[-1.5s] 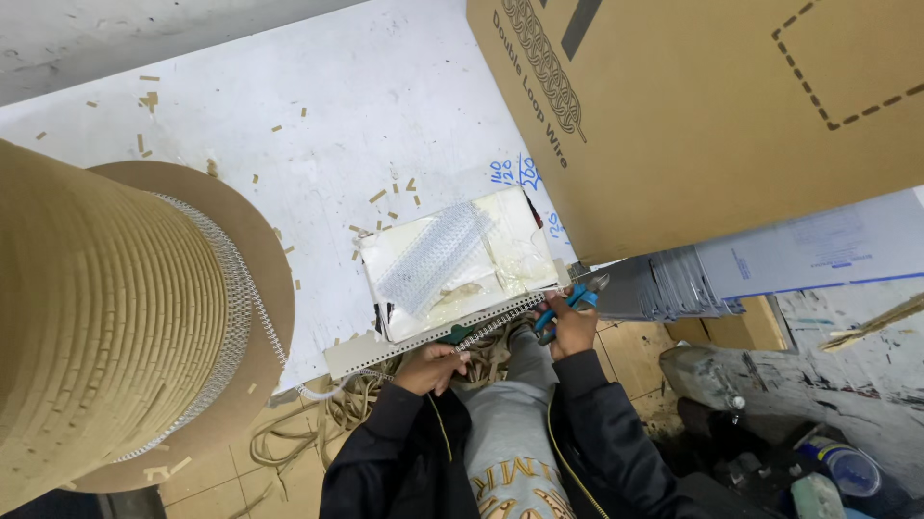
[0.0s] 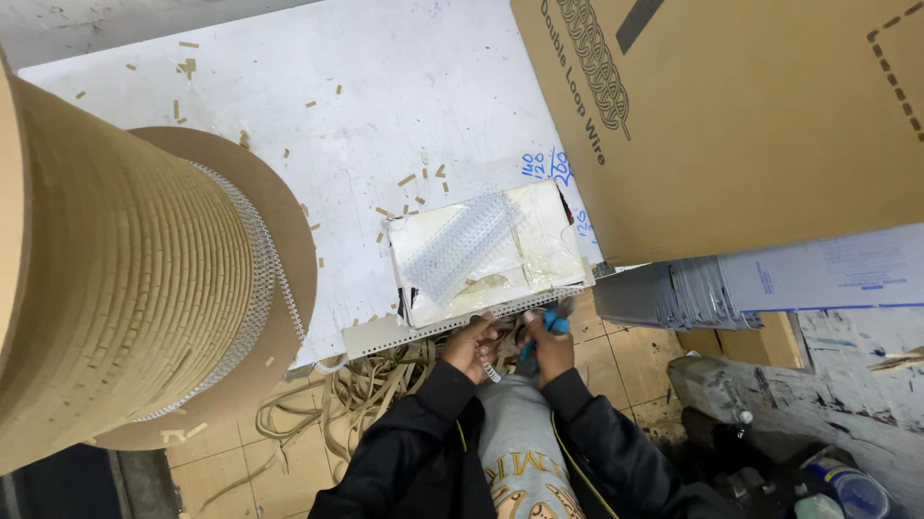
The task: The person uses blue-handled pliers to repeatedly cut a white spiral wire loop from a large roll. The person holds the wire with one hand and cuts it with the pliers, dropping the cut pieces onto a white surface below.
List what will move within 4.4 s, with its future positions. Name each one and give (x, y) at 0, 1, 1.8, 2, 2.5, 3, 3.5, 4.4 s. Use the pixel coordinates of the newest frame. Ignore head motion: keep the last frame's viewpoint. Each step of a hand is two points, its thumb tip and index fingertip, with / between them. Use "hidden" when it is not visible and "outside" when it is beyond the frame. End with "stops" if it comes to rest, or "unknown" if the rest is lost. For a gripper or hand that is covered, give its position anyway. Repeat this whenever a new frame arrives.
blue-handled cutting pliers: (550, 323) (599, 309) (519, 340) (530, 338) (597, 296) (541, 331) (500, 334) (580, 309)
long white spiral wire strand: (488, 368) (468, 354) (487, 366) (506, 354) (484, 336) (476, 365) (480, 365) (491, 363)
short white spiral wire piece: (520, 306) (529, 323) hidden hidden hidden hidden hidden hidden
left hand: (492, 313)/(494, 325) (493, 339)/(496, 334) (479, 311)/(501, 324) (507, 313)/(520, 346) (482, 349)/(484, 364) (482, 319)/(495, 333) (485, 315)/(490, 338) (493, 315)/(493, 322)
right hand: (529, 313)/(529, 334) (569, 297)/(571, 304) (484, 361)/(482, 349) (499, 351)/(504, 348) (572, 287)/(580, 290) (522, 334)/(525, 334) (496, 338)/(501, 341) (560, 292)/(556, 300)

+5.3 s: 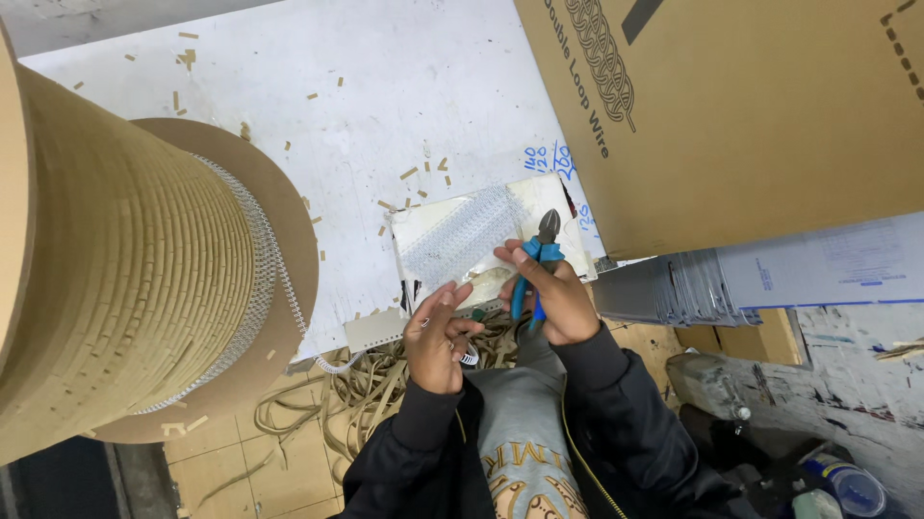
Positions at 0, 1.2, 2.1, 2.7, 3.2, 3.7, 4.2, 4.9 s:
blue-handled cutting pliers: (539, 259) (601, 299) (514, 338) (503, 338) (592, 299) (603, 272) (562, 296) (603, 293)
long white spiral wire strand: (466, 353) (481, 327) (481, 358) (489, 359) (505, 363) (492, 368) (486, 368) (486, 329)
short white spiral wire piece: hidden hidden hidden hidden (530, 299) (480, 257) hidden hidden
left hand: (447, 297)/(453, 283) (480, 336)/(479, 351) (484, 317)/(500, 330) (490, 309)/(494, 327) (489, 313)/(491, 311) (464, 309)/(458, 298) (484, 316)/(497, 304) (492, 341)/(492, 351)
right hand: (519, 249)/(506, 242) (573, 285)/(582, 287) (509, 346)/(507, 330) (491, 351)/(505, 353) (569, 286)/(570, 291) (581, 261)/(562, 260) (533, 297)/(524, 295) (574, 284)/(581, 288)

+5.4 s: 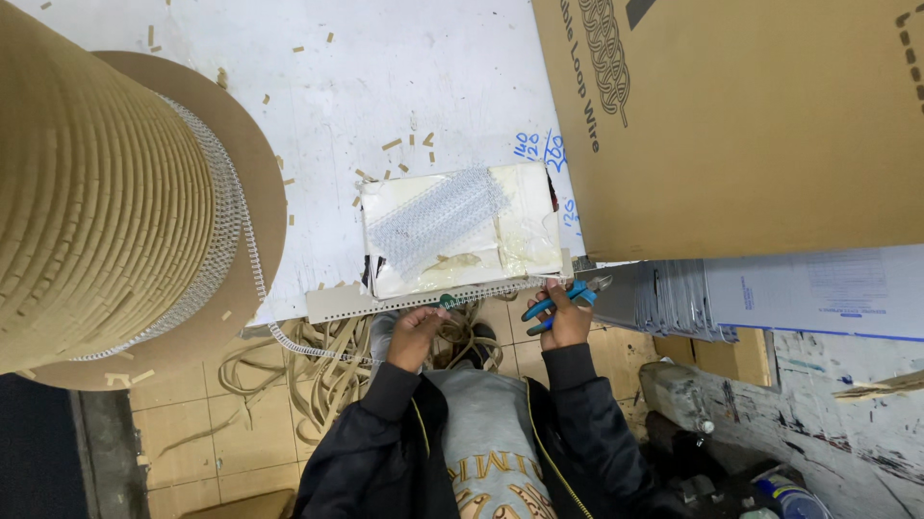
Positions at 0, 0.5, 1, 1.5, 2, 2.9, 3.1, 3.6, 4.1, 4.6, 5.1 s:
blue-handled cutting pliers: (575, 294) (574, 295) (516, 314) (471, 311) (551, 297) (527, 252) (513, 300) (570, 295) (573, 293) (569, 294) (474, 316)
long white spiral wire strand: (448, 307) (449, 301) (447, 343) (450, 353) (467, 349) (442, 348) (445, 362) (462, 322) (452, 299) (450, 298) (446, 336)
short white spiral wire piece: hidden hidden hidden hidden (501, 283) (445, 232) hidden hidden hidden hidden hidden
left hand: (441, 309)/(449, 315) (438, 303)/(445, 317) (451, 303)/(459, 304) (452, 294)/(465, 301) (465, 295)/(465, 296) (420, 284)/(413, 264) (421, 301)/(456, 294) (471, 335)/(464, 333) (447, 302)/(455, 320) (446, 299)/(447, 321) (450, 298)/(454, 299)
right hand: (547, 279)/(556, 285) (547, 280)/(556, 284) (501, 317)/(504, 319) (464, 319)/(466, 318) (539, 277)/(529, 289) (503, 248)/(491, 235) (478, 313)/(477, 309) (548, 287)/(549, 290) (548, 276)/(550, 282) (544, 277)/(546, 284) (468, 329)/(475, 306)

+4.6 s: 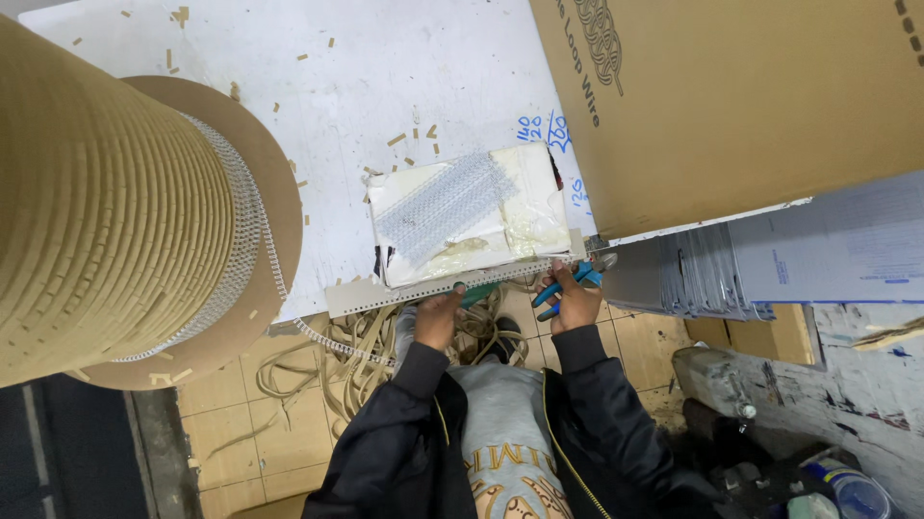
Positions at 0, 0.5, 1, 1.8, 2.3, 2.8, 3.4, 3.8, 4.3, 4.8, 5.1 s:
blue-handled cutting pliers: (580, 275) (487, 304) (486, 310) (578, 284) (541, 236) (509, 294) (527, 308) (570, 279) (568, 279) (491, 309) (483, 302)
long white spiral wire strand: (462, 287) (461, 325) (467, 332) (469, 347) (445, 333) (445, 352) (508, 309) (477, 307) (460, 289) (457, 322) (456, 324)
short white spiral wire piece: hidden hidden hidden (514, 289) (448, 220) hidden hidden hidden hidden hidden hidden
left hand: (459, 289)/(460, 311) (462, 288)/(467, 289) (474, 281)/(478, 299) (473, 300)/(473, 298) (426, 271)/(419, 252) (449, 281)/(473, 285) (519, 274)/(521, 318) (482, 320)/(475, 316) (454, 286)/(460, 311) (461, 291)/(471, 303) (462, 292)/(465, 298)
right hand: (554, 260)/(557, 267) (481, 316)/(487, 294) (481, 315)/(490, 323) (556, 270)/(555, 280) (523, 218)/(502, 221) (473, 311)/(474, 297) (495, 324)/(504, 312) (546, 265)/(548, 272) (548, 259)/(544, 269) (484, 322)/(487, 307) (484, 315)/(481, 295)

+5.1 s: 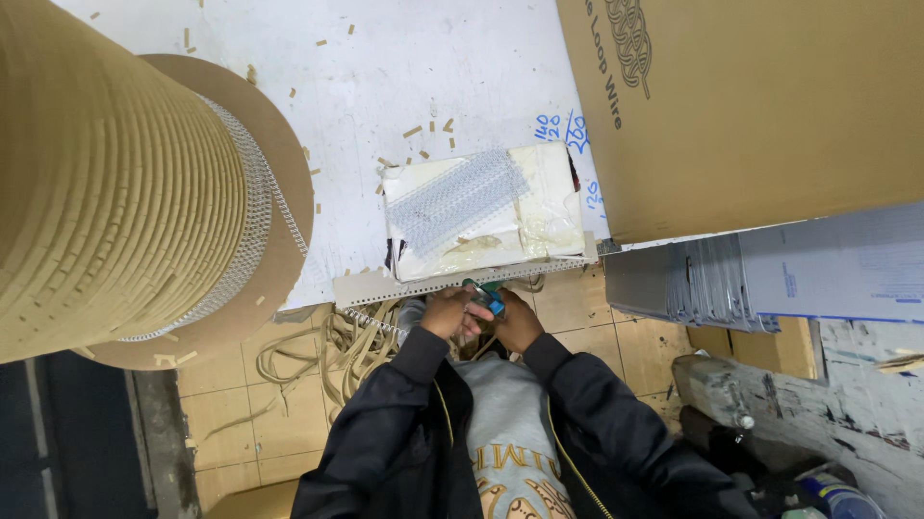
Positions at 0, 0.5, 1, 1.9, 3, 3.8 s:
blue-handled cutting pliers: (489, 300) (491, 300) (496, 306) (591, 277) (608, 276) (460, 334)
long white spiral wire strand: (462, 320) (465, 321) (468, 324) (478, 323) (438, 314) (417, 343)
short white spiral wire piece: hidden hidden hidden (530, 271) (525, 281) (468, 213)
left hand: (470, 288)/(471, 294) (485, 279)/(493, 290) (492, 276)/(487, 296) (484, 282)/(486, 282) (467, 299)/(469, 294) (424, 306)/(454, 307)
right hand: (490, 313)/(488, 293) (487, 314)/(484, 289) (484, 311)/(493, 324) (570, 259)/(567, 269) (577, 265)/(582, 269) (429, 356)/(432, 348)

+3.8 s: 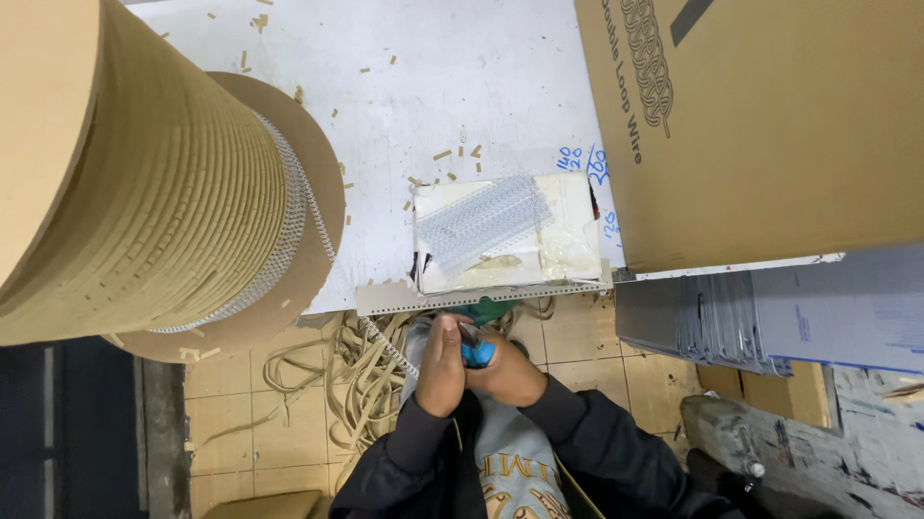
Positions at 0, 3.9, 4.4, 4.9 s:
blue-handled cutting pliers: (475, 349) (555, 375) (548, 373) (589, 301)
long white spiral wire strand: (433, 355) (64, 439) (499, 371) (481, 325)
left hand: (443, 319)/(470, 323) outside/(66, 294) (541, 339)/(511, 373) (481, 338)/(476, 336)
right hand: (444, 368)/(447, 361) (526, 380)/(516, 374) (522, 379)/(513, 355) (568, 282)/(574, 291)

